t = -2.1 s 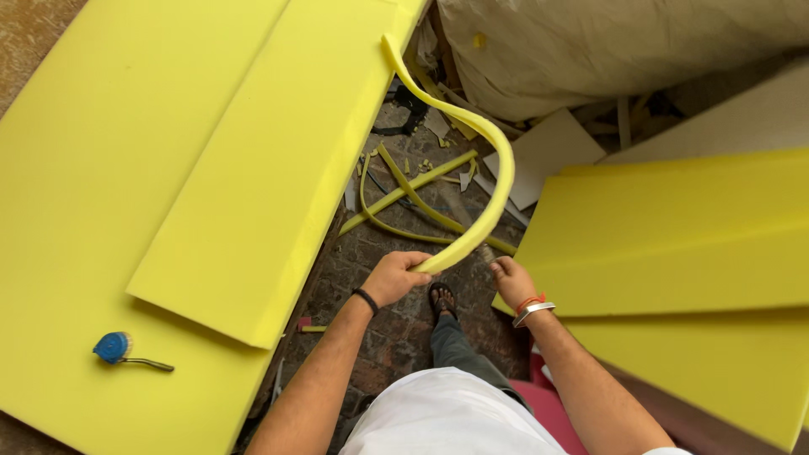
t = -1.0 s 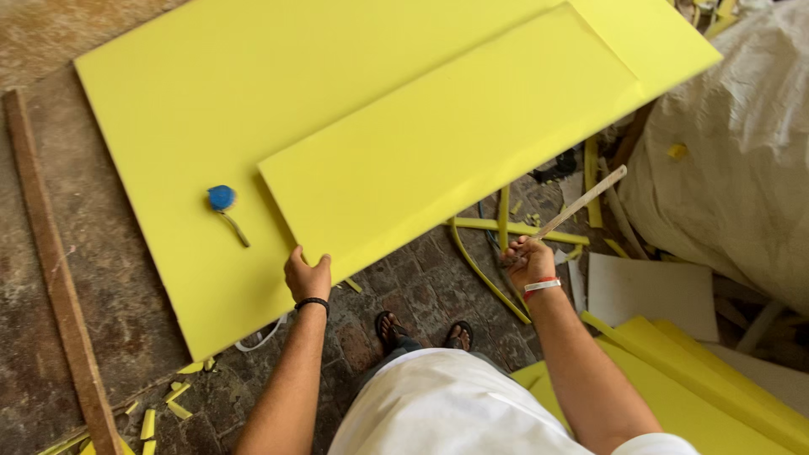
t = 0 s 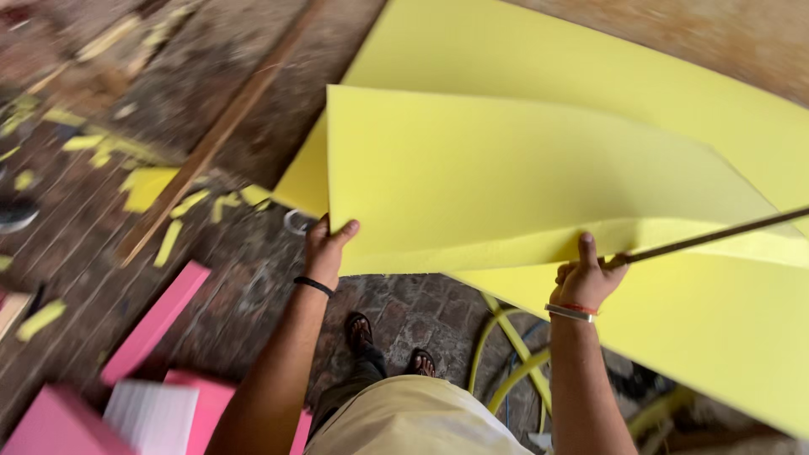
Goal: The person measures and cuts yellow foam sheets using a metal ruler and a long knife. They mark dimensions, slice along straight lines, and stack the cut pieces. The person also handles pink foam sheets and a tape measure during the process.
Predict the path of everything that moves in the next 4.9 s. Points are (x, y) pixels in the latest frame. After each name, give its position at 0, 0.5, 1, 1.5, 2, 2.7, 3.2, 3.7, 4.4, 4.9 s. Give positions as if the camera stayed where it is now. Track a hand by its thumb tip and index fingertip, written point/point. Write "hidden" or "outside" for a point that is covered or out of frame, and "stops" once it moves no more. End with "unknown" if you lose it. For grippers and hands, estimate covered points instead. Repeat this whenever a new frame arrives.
narrow yellow foam panel: (544, 183) (207, 187) (46, 316) (55, 428) outside outside outside outside hidden hidden
long metal cutting blade: (714, 236) (250, 86) outside outside outside outside outside (44, 290) (349, 161) (470, 177)
left hand: (357, 221)/(355, 213) (118, 421)/(113, 419) outside outside outside outside outside (79, 426)/(78, 415) (267, 257)/(272, 250) (376, 240)/(374, 232)
right hand: (585, 237)/(619, 238) (225, 202)/(234, 176) (31, 340)/(18, 308) (7, 394)/(0, 373) outside outside outside (84, 325)/(82, 322) (345, 213)/(344, 209) (451, 223)/(449, 220)

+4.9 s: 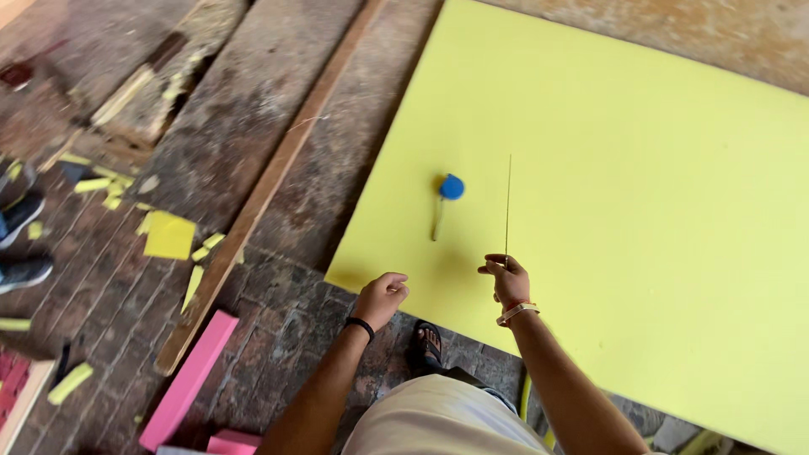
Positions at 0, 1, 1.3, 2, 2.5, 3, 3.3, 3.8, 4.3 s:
large yellow foam sheet: (607, 215) (607, 215) (607, 215) (652, 262) (630, 268) (622, 253) stops
long metal cutting blade: (508, 207) (524, 306) (524, 298) (542, 240) (538, 277) (527, 265) (525, 267) (528, 263) (495, 253)
blue tape measure: (451, 187) (370, 190) (327, 190) stops
long wooden straightedge: (281, 164) (281, 164) (281, 164) (281, 164) (281, 164) (309, 146) (310, 158) (422, 185) (473, 237)
left hand: (405, 290)/(401, 278) (375, 196)/(375, 182) (385, 216)/(374, 185) (412, 202)/(408, 194) (373, 220)/(372, 212) (294, 218)/(268, 193) (298, 217)/(287, 211) (401, 250)/(396, 231) (475, 278)/(458, 243)
right hand: (491, 262)/(487, 258) (492, 352)/(490, 346) (491, 343)/(491, 338) (511, 282)/(513, 274) (504, 310)/(496, 304) (499, 307)/(494, 309) (499, 307)/(494, 309) (499, 306)/(492, 302) (476, 307)/(477, 298)

